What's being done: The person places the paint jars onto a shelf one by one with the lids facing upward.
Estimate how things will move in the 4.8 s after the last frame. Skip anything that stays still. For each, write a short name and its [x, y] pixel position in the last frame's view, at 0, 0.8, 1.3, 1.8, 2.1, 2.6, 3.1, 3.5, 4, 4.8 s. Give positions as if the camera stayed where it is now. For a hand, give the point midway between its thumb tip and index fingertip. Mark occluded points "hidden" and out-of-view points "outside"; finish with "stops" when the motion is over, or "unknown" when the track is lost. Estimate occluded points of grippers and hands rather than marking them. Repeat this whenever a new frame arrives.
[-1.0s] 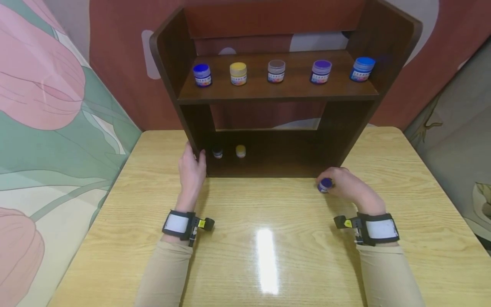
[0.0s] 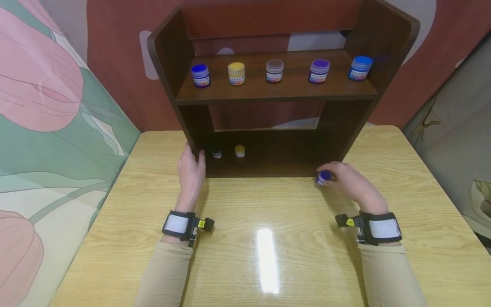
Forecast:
small paint jar with dark blue lid: [324, 178] [316, 170] [313, 170] [303, 167] [297, 166] [284, 161] [279, 158] [276, 154] [271, 151] [268, 151]
right hand: [322, 178] [318, 169] [313, 169] [303, 166] [298, 164] [284, 160] [280, 157] [276, 154] [272, 151] [269, 150]

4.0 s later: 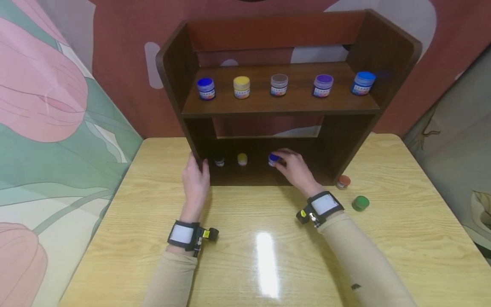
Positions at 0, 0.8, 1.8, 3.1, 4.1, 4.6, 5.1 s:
right hand: [274, 159] [272, 158] [269, 157] [267, 157] [276, 156] [286, 167] [312, 179]

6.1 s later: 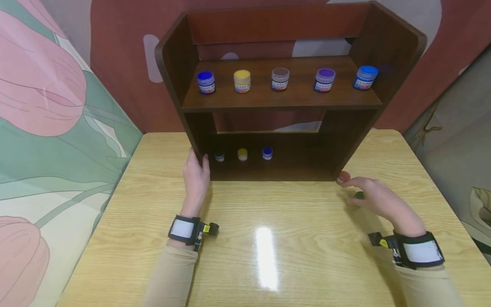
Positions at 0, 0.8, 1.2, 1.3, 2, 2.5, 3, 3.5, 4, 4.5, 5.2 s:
small paint jar with green lid: [359, 197] [359, 201] [358, 199] [356, 197] [346, 196] [344, 195] [343, 197] [345, 198] [344, 196] stops
right hand: [348, 195] [359, 203] [357, 200] [355, 198] [344, 197] [341, 196] [342, 199] [345, 199] [343, 195] [340, 193] [341, 189]

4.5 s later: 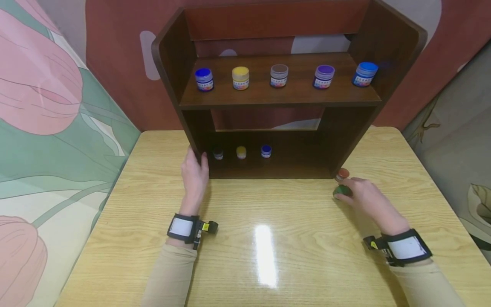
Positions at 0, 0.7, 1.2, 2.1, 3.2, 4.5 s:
small paint jar with green lid: [341, 192] [341, 192] [341, 192] [341, 193] [336, 186] [314, 172]
right hand: [339, 191] [340, 187] [340, 192] [342, 194] [335, 187] [313, 170]

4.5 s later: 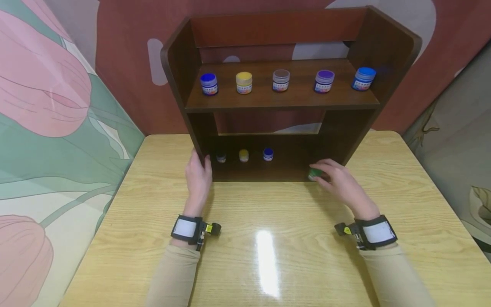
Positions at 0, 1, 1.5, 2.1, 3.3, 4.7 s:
small paint jar with green lid: [315, 174] [307, 166] [305, 163] [300, 160] [296, 155] [294, 155]
right hand: [314, 172] [307, 165] [304, 162] [300, 158] [296, 154] [294, 154]

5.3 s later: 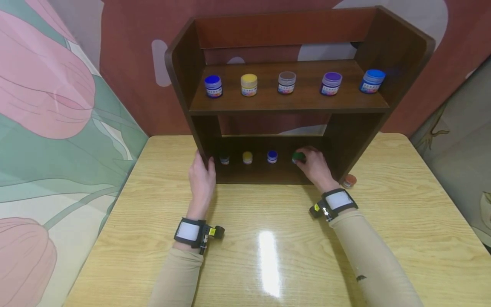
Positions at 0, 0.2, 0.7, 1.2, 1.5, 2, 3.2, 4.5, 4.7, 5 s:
right hand: [298, 157] [298, 157] [301, 157] [307, 159] [312, 165] [331, 177] [353, 181] stops

